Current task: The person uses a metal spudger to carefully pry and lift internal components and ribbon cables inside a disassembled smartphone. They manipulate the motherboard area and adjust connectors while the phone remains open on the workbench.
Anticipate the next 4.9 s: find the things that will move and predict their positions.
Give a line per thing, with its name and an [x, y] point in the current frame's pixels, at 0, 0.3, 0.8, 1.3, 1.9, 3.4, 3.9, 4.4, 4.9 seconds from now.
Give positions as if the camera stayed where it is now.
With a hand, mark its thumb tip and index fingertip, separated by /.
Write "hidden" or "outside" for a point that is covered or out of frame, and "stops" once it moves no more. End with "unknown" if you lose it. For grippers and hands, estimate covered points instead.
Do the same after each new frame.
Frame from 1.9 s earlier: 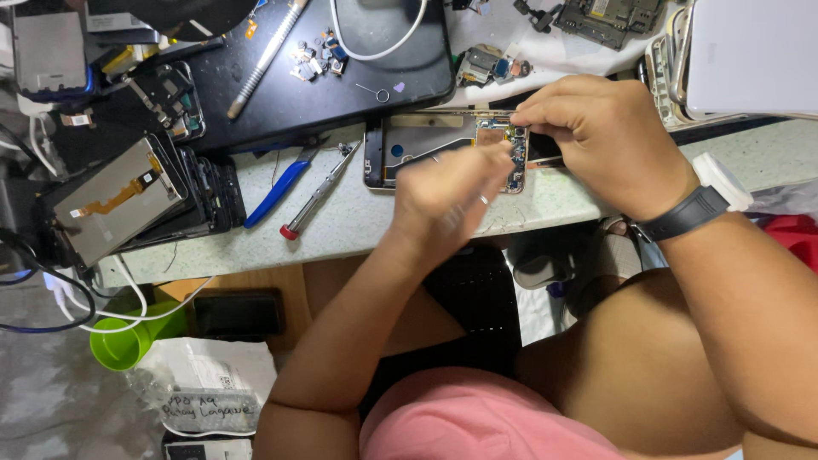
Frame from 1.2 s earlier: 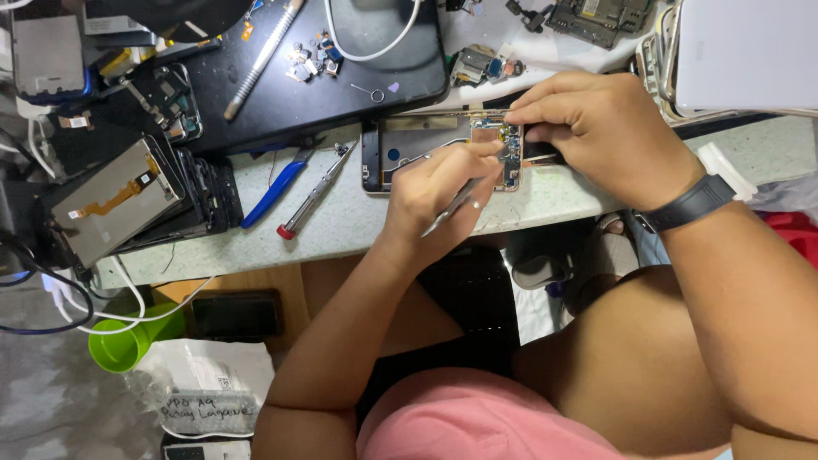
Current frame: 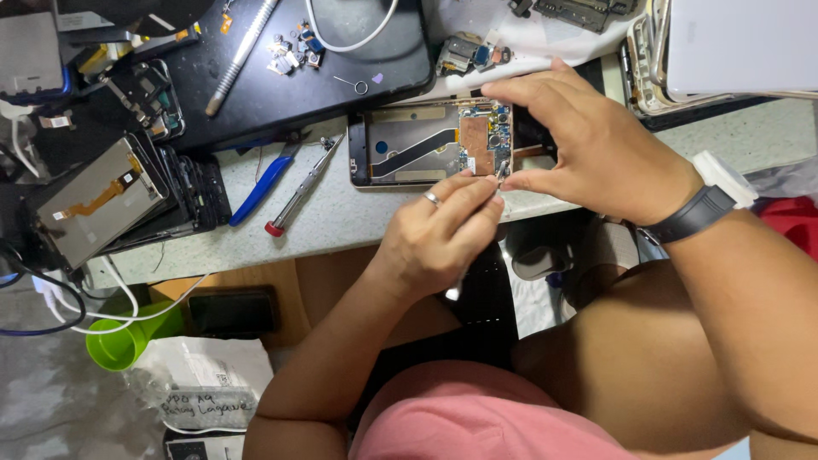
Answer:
metal spudger: [476, 233] [488, 238] [489, 235] [456, 240] [479, 249] [473, 251] [446, 242] [441, 243] [431, 237]
left hand: [488, 219]/[496, 197] [503, 214]/[496, 214] [505, 209]/[497, 214] [480, 222]/[480, 211] [495, 225]/[488, 230] [489, 224]/[484, 233] [468, 223]/[467, 212] [466, 218]/[463, 207] [459, 202]/[452, 202]
right hand: [506, 186]/[490, 89] [504, 182]/[497, 93] [505, 180]/[498, 86] [504, 184]/[502, 95] [506, 183]/[506, 98] [505, 185]/[513, 100] [506, 185]/[517, 103] [508, 184]/[520, 104] [509, 187]/[520, 111]

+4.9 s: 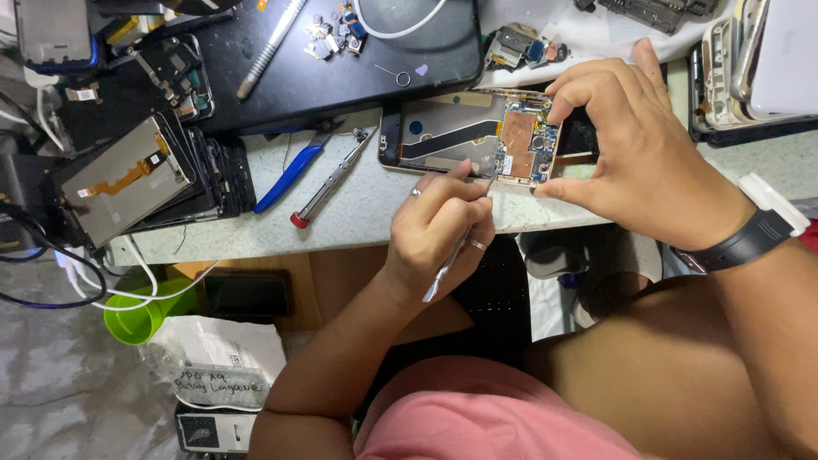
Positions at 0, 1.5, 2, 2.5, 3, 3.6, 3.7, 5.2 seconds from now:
metal spudger: [460, 240] [460, 204] [472, 202] [476, 201] [495, 217] [503, 225] [503, 220] [483, 228]
left hand: [492, 206]/[485, 206] [497, 174]/[492, 169] [501, 173]/[503, 166] [504, 172]/[505, 163] [526, 183]/[522, 178] [534, 189]/[520, 198] [531, 184]/[519, 196] [511, 190]/[504, 195]
right hand: [544, 192]/[565, 113] [551, 191]/[552, 108] [559, 196]/[557, 63] [558, 197]/[556, 65] [555, 196]/[554, 66] [556, 196]/[548, 71] [556, 195]/[544, 74] [552, 196]/[537, 95]

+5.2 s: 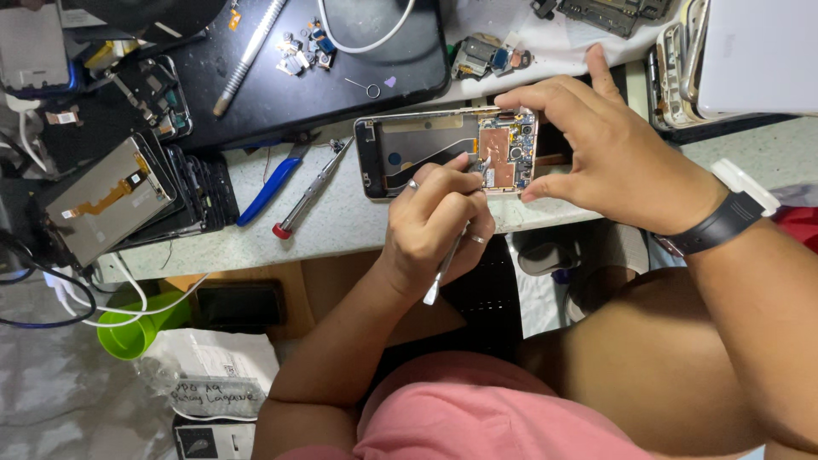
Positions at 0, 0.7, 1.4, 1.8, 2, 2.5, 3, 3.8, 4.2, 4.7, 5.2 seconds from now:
opened gold smartphone with exposed motherboard: [446, 153] [444, 130] [503, 127] [490, 177] [492, 173] [496, 157] [501, 147] [461, 146] [446, 154] [440, 156] [440, 152]
metal spudger: [459, 235] [458, 225] [456, 240] [454, 242] [455, 243] [455, 247] [457, 244] [445, 241] [423, 240] [399, 201] [418, 206]
left hand: [485, 197]/[476, 203] [479, 197]/[479, 195] [464, 198]/[476, 178] [469, 203]/[478, 184] [469, 205]/[478, 186] [468, 209]/[478, 191] [468, 209]/[477, 188] [460, 208]/[464, 189] [443, 213]/[450, 189] [437, 186]/[426, 177] [446, 196]/[436, 187]
right hand: [527, 199]/[504, 104] [529, 182]/[518, 59] [577, 121]/[577, 79] [540, 222]/[562, 195] [543, 213]/[566, 189] [565, 193]/[601, 161] [571, 174]/[613, 138] [541, 170]/[539, 95] [523, 194]/[516, 113] [509, 203]/[494, 99] [509, 196]/[508, 104]

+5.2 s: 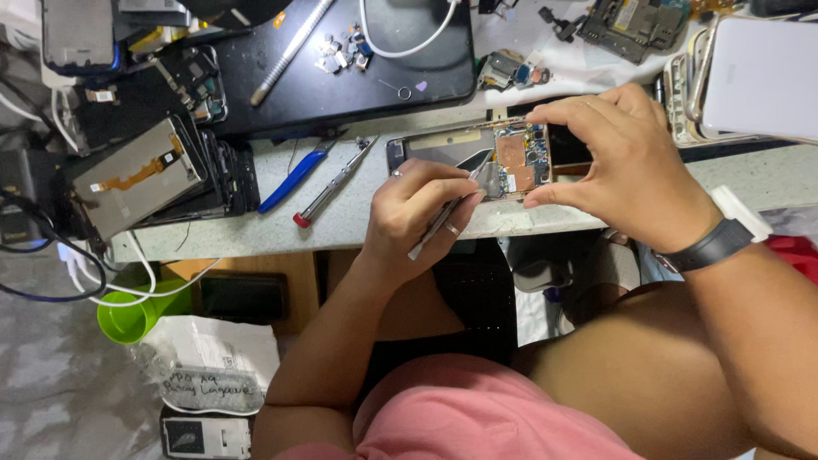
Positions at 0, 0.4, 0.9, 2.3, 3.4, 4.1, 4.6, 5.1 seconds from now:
metal spudger: [450, 207] [446, 211] [442, 204] [439, 192] [439, 192] [426, 198] [429, 193] [437, 171]
left hand: [475, 199]/[469, 190] [470, 204]/[462, 199] [472, 193]/[456, 193] [465, 189]/[455, 184] [463, 188]/[457, 182] [427, 214]/[444, 192] [404, 207]/[436, 191] [448, 162]/[464, 143]
right hand: [529, 206]/[536, 123] [529, 204]/[527, 125] [531, 203]/[521, 134] [536, 203]/[539, 95] [535, 207]/[536, 114] [533, 205]/[525, 124] [532, 205]/[527, 123] [532, 209]/[528, 134]

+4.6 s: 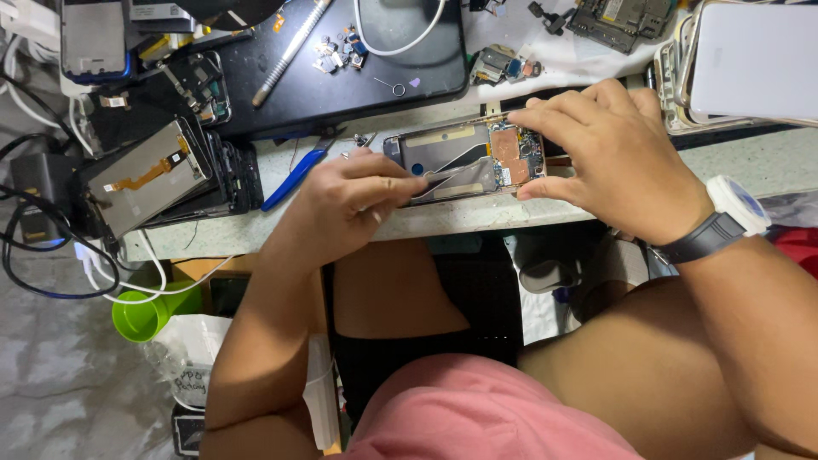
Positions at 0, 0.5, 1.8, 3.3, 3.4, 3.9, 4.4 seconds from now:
metal spudger: [419, 188] [427, 167] [430, 154] [438, 143] stops
left hand: [395, 202]/[425, 186] [438, 158]/[453, 139] [433, 152]/[457, 141] [465, 145]/[462, 138] [466, 142]/[463, 137] [474, 147]/[472, 137] [474, 151]/[471, 136]
right hand: [524, 199]/[516, 118] [523, 204]/[516, 129] [520, 204]/[518, 122] [520, 205]/[538, 114] [521, 206]/[539, 112] [526, 207]/[552, 102] [539, 207]/[558, 89]

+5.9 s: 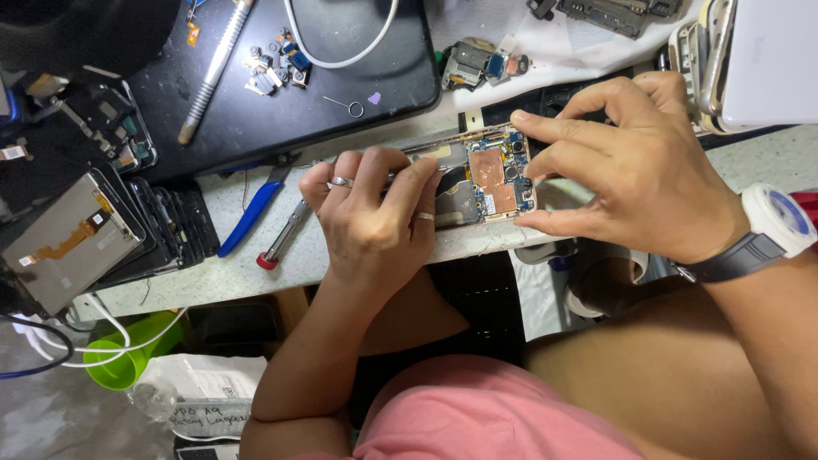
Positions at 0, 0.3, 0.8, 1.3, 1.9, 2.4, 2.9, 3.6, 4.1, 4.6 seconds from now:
opened gold smartphone with exposed motherboard: [447, 183] [448, 182] [451, 181] [452, 179] [450, 173] [403, 130] [400, 135] [414, 137] [424, 141] [434, 144]
metal spudger: [399, 178] [399, 178] [414, 199] [441, 184] [390, 210] [333, 223] [399, 249] [423, 254] [430, 267] [434, 273]
left hand: [434, 172]/[432, 161] [432, 168]/[427, 161] [454, 188]/[459, 170] [423, 195]/[444, 164] [412, 169]/[376, 133] [356, 175]/[331, 154] [405, 190]/[384, 191] [428, 202]/[402, 217] [439, 210]/[420, 202] [448, 215]/[428, 205]
right hand: [531, 217]/[543, 173] [529, 220]/[547, 175] [531, 221]/[530, 115] [533, 223]/[537, 120] [546, 216]/[590, 120] [468, 144]/[495, 70] [445, 135]/[422, 47] [460, 131]/[424, 59] [468, 128]/[433, 60] [478, 131]/[441, 67]

